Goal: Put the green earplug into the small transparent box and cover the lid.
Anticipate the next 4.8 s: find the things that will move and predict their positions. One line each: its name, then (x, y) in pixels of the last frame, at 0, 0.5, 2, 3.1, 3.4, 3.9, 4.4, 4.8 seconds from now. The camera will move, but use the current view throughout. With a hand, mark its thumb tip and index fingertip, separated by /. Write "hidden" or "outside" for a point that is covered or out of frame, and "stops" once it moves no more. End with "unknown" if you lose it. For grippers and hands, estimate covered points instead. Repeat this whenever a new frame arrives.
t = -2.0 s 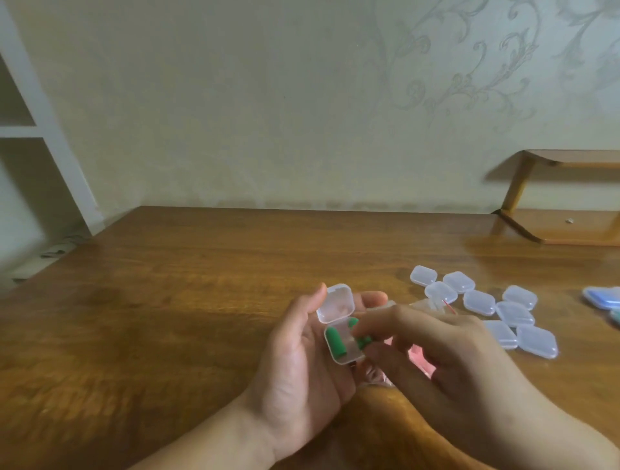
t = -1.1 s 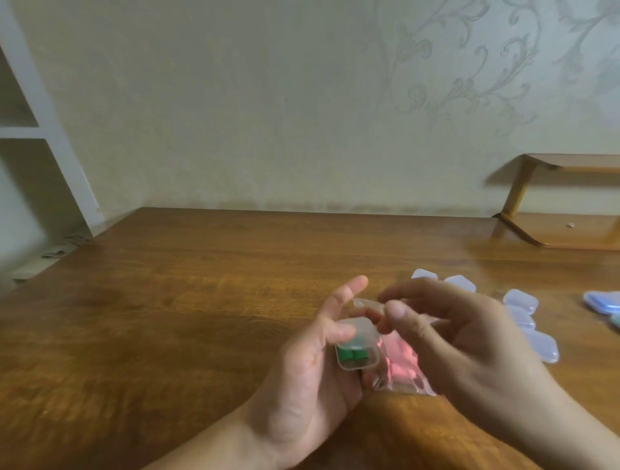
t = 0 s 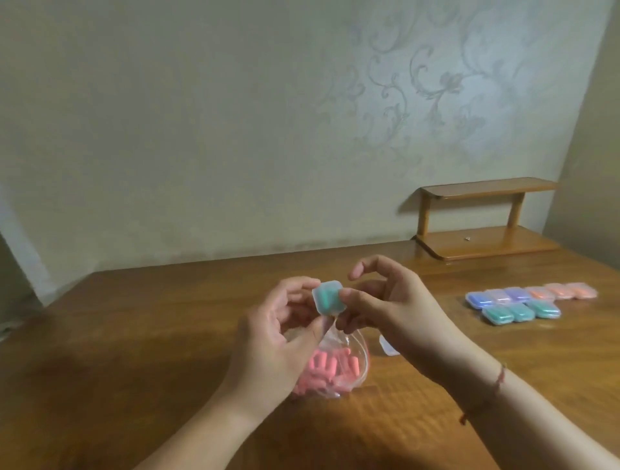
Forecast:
small transparent box: (329, 298) (588, 283) (587, 305) hidden hidden hidden hidden hidden
small transparent box: (423, 343) (423, 343) (423, 343) (274, 318) (282, 342) (284, 346) (285, 351) (223, 330)
left hand: (335, 324)/(326, 288) (562, 302)/(557, 270) (426, 424)/(426, 282) (270, 324)/(289, 315) (264, 342)/(297, 338) (271, 356)/(295, 336) (276, 377)/(303, 351) (248, 343)/(242, 320)
right hand: (345, 292)/(350, 282) (582, 283)/(589, 278) (492, 357)/(483, 327) (276, 334)/(279, 320) (279, 351)/(290, 345) (289, 353)/(289, 354) (286, 325)/(285, 322) (301, 386)/(307, 408)

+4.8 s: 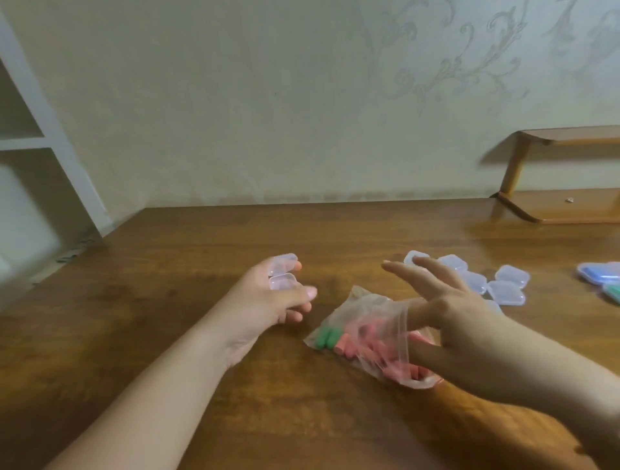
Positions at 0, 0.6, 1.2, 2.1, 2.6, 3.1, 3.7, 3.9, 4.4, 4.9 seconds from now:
small transparent box: (283, 275) (296, 292) (298, 293) (300, 279) (332, 301) (292, 286) (298, 300) (299, 298) stops
clear plastic bag of earplugs: (373, 339) (360, 331) (357, 329) (377, 332) (377, 332) (377, 332) (352, 337) (352, 336) (367, 336) (363, 337)
green earplug: hidden hidden (336, 344) (428, 260) (332, 311) (287, 289) (293, 304) (295, 302) (295, 300) (308, 293)
green earplug: hidden hidden hidden (334, 347) (334, 347) (334, 347) (334, 347) (329, 347) (345, 330) (345, 333)
left hand: (316, 292)/(307, 267) (328, 331)/(318, 266) (328, 337)/(320, 264) (314, 242)/(332, 265) (317, 246)/(386, 282) (303, 259)/(317, 261) (312, 275)/(319, 281) (305, 270)/(321, 283) (302, 268)/(321, 283) (303, 263)/(325, 282)
right hand: (386, 349)/(397, 376) (359, 336)/(385, 354) (338, 349)/(337, 331) (428, 281)/(432, 267) (334, 336)/(340, 317) (416, 311)/(414, 325) (335, 348)/(338, 353) (331, 358)/(341, 352) (360, 341)/(362, 328) (355, 347)/(356, 330)

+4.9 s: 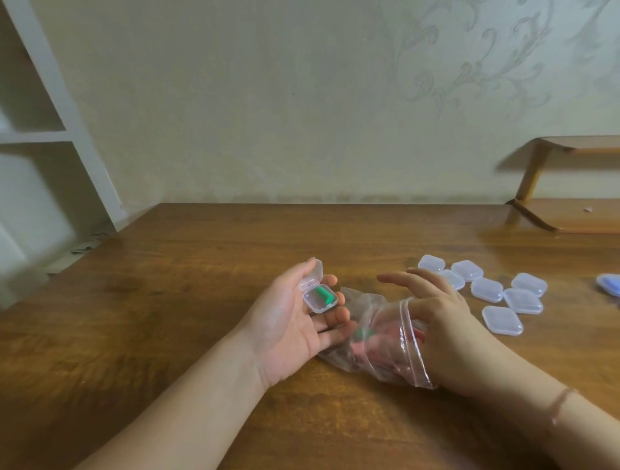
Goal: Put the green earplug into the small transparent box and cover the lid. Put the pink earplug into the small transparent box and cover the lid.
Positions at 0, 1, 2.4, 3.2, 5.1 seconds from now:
small transparent box: (318, 293) (329, 281) (377, 307) outside outside
small transparent box: (502, 321) (502, 321) (502, 321) (502, 321) (487, 322)
clear plastic bag of earplugs: (380, 339) (403, 346) stops
green earplug: (325, 294) (327, 289) (370, 310) (562, 237) hidden
green earplug: (362, 334) (444, 263) (381, 305) (612, 232) hidden
left hand: (321, 263)/(341, 283) (319, 249)/(359, 267) (389, 322)/(372, 236) (572, 266)/(567, 217) (438, 315)/(442, 308)
right hand: (370, 349)/(370, 332) (449, 290)/(442, 258) (381, 308)/(383, 291) (586, 238)/(585, 226) (503, 342)/(492, 317)

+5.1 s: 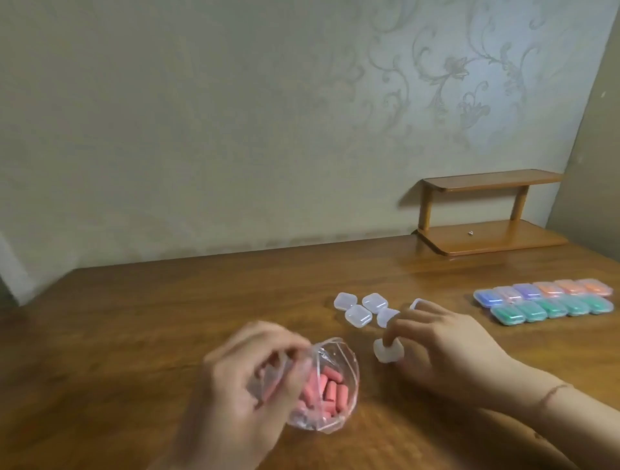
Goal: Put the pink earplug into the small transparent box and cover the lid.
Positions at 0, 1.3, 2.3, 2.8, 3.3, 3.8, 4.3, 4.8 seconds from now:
small transparent box: (388, 350) (312, 360) (256, 331) (261, 334) (284, 351) (264, 335) (270, 339) (283, 346)
pink earplug: hidden hidden hidden hidden (288, 358) (270, 353) (271, 353) (281, 360)
left hand: (310, 364)/(317, 355) (326, 367)/(345, 364) (259, 319)/(282, 311) (259, 318)/(286, 315) (282, 326)/(321, 340) (275, 334)/(297, 322) (273, 331)/(300, 326) (298, 359)/(311, 339)
right hand: (396, 368)/(384, 348) (316, 327)/(311, 330) (317, 394)/(304, 387) (329, 408)/(328, 404) (293, 364)/(285, 361) (344, 355)/(343, 363) (331, 386)/(324, 372) (356, 329)/(337, 315)

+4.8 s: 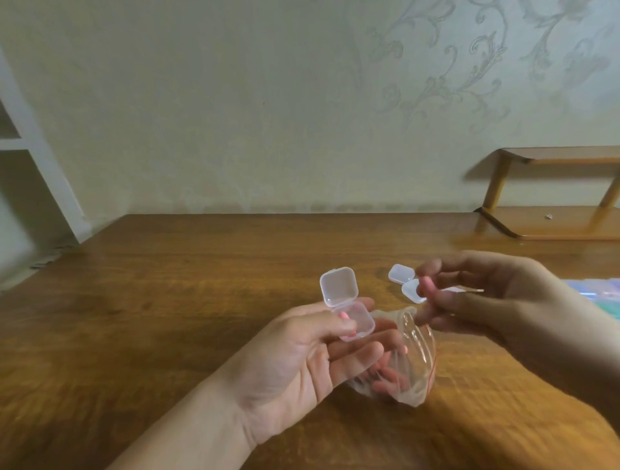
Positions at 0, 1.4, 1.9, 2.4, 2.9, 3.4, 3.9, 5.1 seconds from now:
small transparent box: (349, 309) (362, 324) (375, 315) (427, 276) outside outside outside hidden
small transparent box: (488, 310) (488, 310) (488, 310) (488, 310) (488, 310) (488, 310) (488, 310) (367, 298)
pink earplug: (347, 324) (357, 328) (367, 316) (434, 279) hidden hidden hidden hidden
pink earplug: (428, 288) (368, 324) (380, 314) (445, 275) hidden hidden hidden hidden
left hand: (372, 325)/(378, 307) (371, 315)/(383, 300) (378, 323)/(386, 281) (442, 312)/(435, 249) outside outside unknown
right hand: (438, 302)/(418, 283) (387, 332)/(381, 323) (387, 333)/(399, 285) (454, 273)/(456, 263) outside outside unknown

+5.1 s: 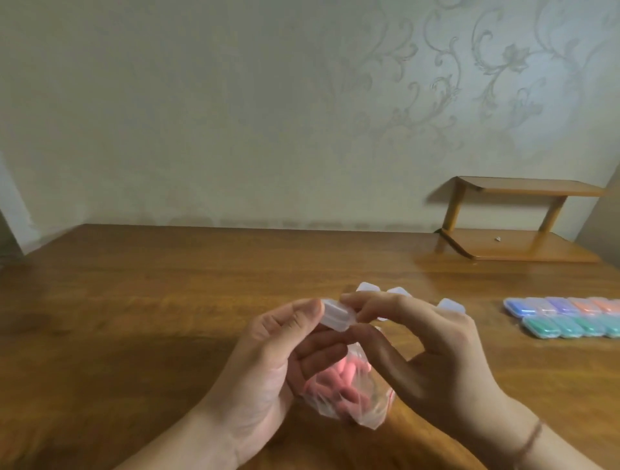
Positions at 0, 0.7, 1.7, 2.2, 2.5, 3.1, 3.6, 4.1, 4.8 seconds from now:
small transparent box: (335, 315) (341, 320) (294, 295) (326, 313) (331, 316) (312, 309) (309, 315) (323, 319) (334, 328)
pink earplug: hidden hidden hidden (360, 312) (326, 339) (312, 326) (308, 331) (320, 336) (330, 347)
pink earplug: hidden hidden hidden hidden hidden hidden hidden (377, 308) (340, 341)
left hand: (332, 308)/(350, 311) (346, 320)/(349, 319) (292, 284)/(310, 285) (313, 295)/(338, 306) (322, 304)/(348, 319) (296, 289)/(335, 314) (297, 293)/(334, 320) (312, 298)/(340, 320) (319, 300)/(352, 326)
right hand: (357, 325)/(358, 317) (361, 332)/(355, 333) (351, 379)/(353, 374) (356, 325)/(377, 324) (323, 346)/(340, 349) (385, 320)/(388, 323) (356, 360)/(350, 356) (378, 319)/(370, 303) (342, 340)/(348, 345)

